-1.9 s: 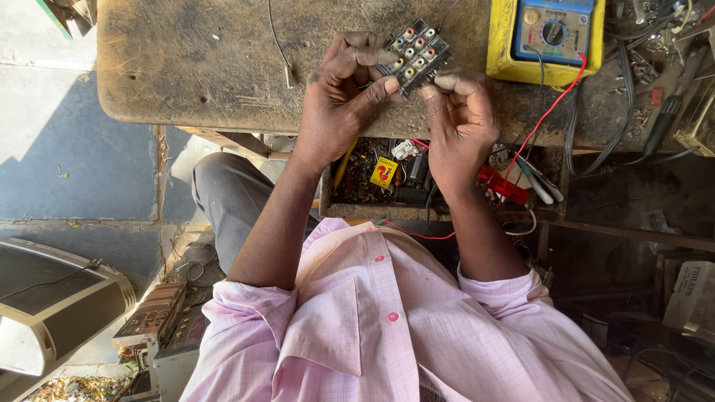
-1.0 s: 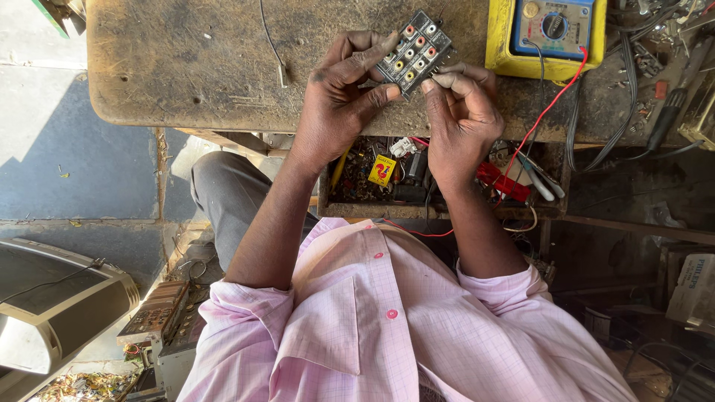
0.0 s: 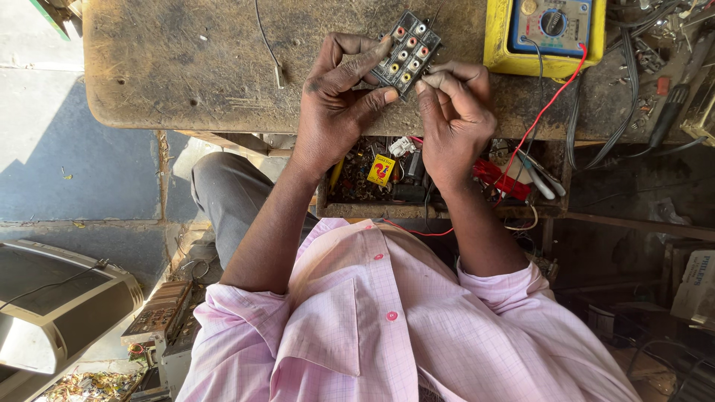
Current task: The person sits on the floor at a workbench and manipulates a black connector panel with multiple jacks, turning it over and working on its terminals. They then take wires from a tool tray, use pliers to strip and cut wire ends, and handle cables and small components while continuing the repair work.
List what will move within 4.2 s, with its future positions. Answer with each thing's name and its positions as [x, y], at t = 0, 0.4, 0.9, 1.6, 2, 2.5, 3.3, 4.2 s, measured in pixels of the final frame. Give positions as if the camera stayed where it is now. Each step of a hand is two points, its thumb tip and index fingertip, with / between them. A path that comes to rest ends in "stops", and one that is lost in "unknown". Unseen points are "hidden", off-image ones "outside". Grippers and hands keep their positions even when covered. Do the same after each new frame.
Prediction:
black connector panel with jacks: [407, 53] [388, 51] [357, 34] [337, 68] [281, 5] [244, 1] outside outside
left hand: [398, 97]/[392, 45] [378, 100]/[368, 43] [349, 83]/[334, 21] [331, 113]/[316, 63] [248, 38]/outside [212, 65]/outside [165, 63]/[137, 22] [145, 51]/[119, 6]
right hand: [421, 83]/[426, 77] [408, 87]/[414, 79] [379, 71]/[382, 62] [357, 97]/[358, 91] [322, 34]/outside [296, 51]/[299, 6] [266, 56]/[268, 29] [246, 47]/[245, 24]

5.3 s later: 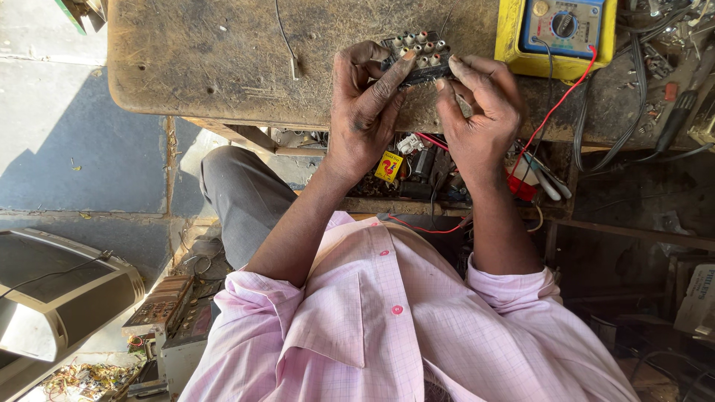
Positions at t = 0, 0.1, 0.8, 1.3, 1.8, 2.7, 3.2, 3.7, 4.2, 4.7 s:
black connector panel with jacks: [419, 58] [416, 59] [415, 64] [416, 84] [419, 88] [423, 88] [428, 91] [435, 73] stops
left hand: [399, 91]/[412, 59] [398, 93]/[410, 61] [400, 94]/[413, 65] [403, 110]/[412, 85] [407, 114]/[412, 88] [409, 115]/[417, 88] [416, 115]/[418, 88] [427, 106]/[419, 65] [429, 104]/[419, 67] [430, 100]/[418, 63]
right hand: [440, 82]/[449, 63] [439, 83]/[448, 63] [446, 82]/[451, 65] [441, 98]/[447, 82] [443, 102]/[450, 88] [447, 99]/[453, 87] [454, 106]/[457, 93] [452, 100]/[465, 85] stops

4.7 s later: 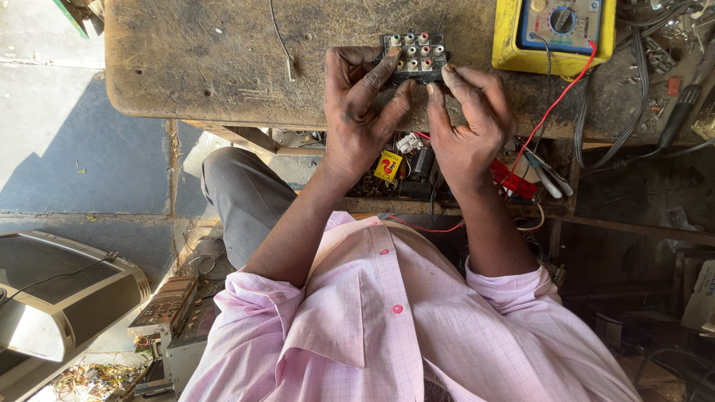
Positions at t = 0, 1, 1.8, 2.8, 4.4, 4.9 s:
black connector panel with jacks: [414, 56] [439, 44] [439, 26] stops
left hand: [411, 89]/[397, 50] [417, 74]/[408, 24] [528, 168]/[517, 54] [522, 252]/[529, 138] [252, 5]/outside outside
right hand: [433, 87]/[443, 70] [466, 82]/[479, 62] [551, 162]/[602, 107] [571, 176]/[565, 70] [659, 96]/outside [571, 78]/[691, 14]

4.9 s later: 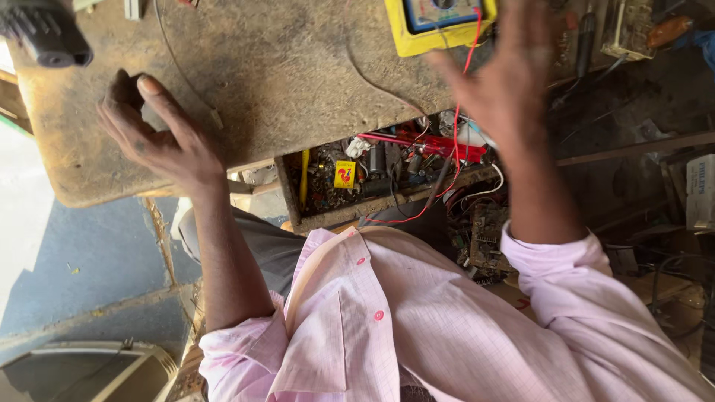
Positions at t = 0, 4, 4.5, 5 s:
left hand: [143, 85]/[128, 73] [186, 84]/[189, 88] [351, 137]/[287, 92] [332, 105]/[327, 113]

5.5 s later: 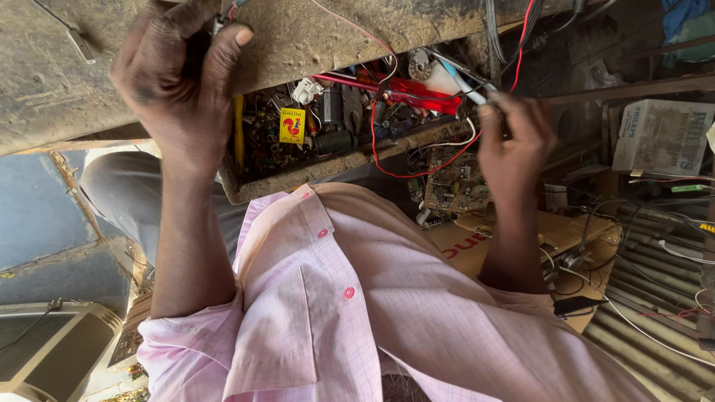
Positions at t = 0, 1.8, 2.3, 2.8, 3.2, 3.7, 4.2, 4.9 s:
wooden tool drawer: [360, 121] [358, 154] [356, 138] stops
right hand: [488, 105]/[493, 95] [381, 187]/[386, 168] [410, 162]/[412, 153] [425, 171]/[429, 162] [436, 154]/[454, 144] [440, 144]/[450, 133] [422, 142]/[426, 134] [407, 153]/[414, 136]

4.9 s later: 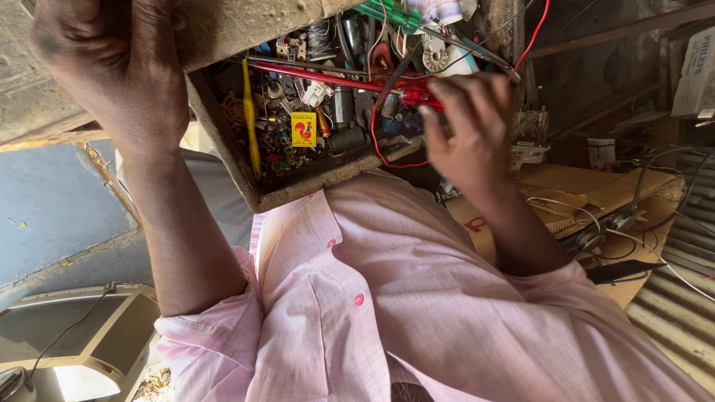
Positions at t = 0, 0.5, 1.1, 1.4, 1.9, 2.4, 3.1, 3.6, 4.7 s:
grey cable with white plug: hidden hidden hidden hidden outside outside outside outside [298, 35]
long red screwdriver: [380, 87] [387, 92] [431, 77] [412, 80] [352, 86] stops
blue-handled scissors: hidden hidden hidden hidden hidden hidden [447, 106] [391, 95] [356, 64]
left hand: outside outside/[167, 10] outside/[159, 4] outside [150, 6]/outside outside outside [261, 18]/outside [296, 53]/[297, 33]
right hand: [425, 110]/[433, 89] [423, 114]/[432, 96] [486, 93]/[503, 70] [448, 119]/[463, 100] [446, 111]/[443, 93] [485, 120]/[462, 109] [471, 82]/[447, 34] [381, 121]/[380, 77] [355, 83]/[354, 37]

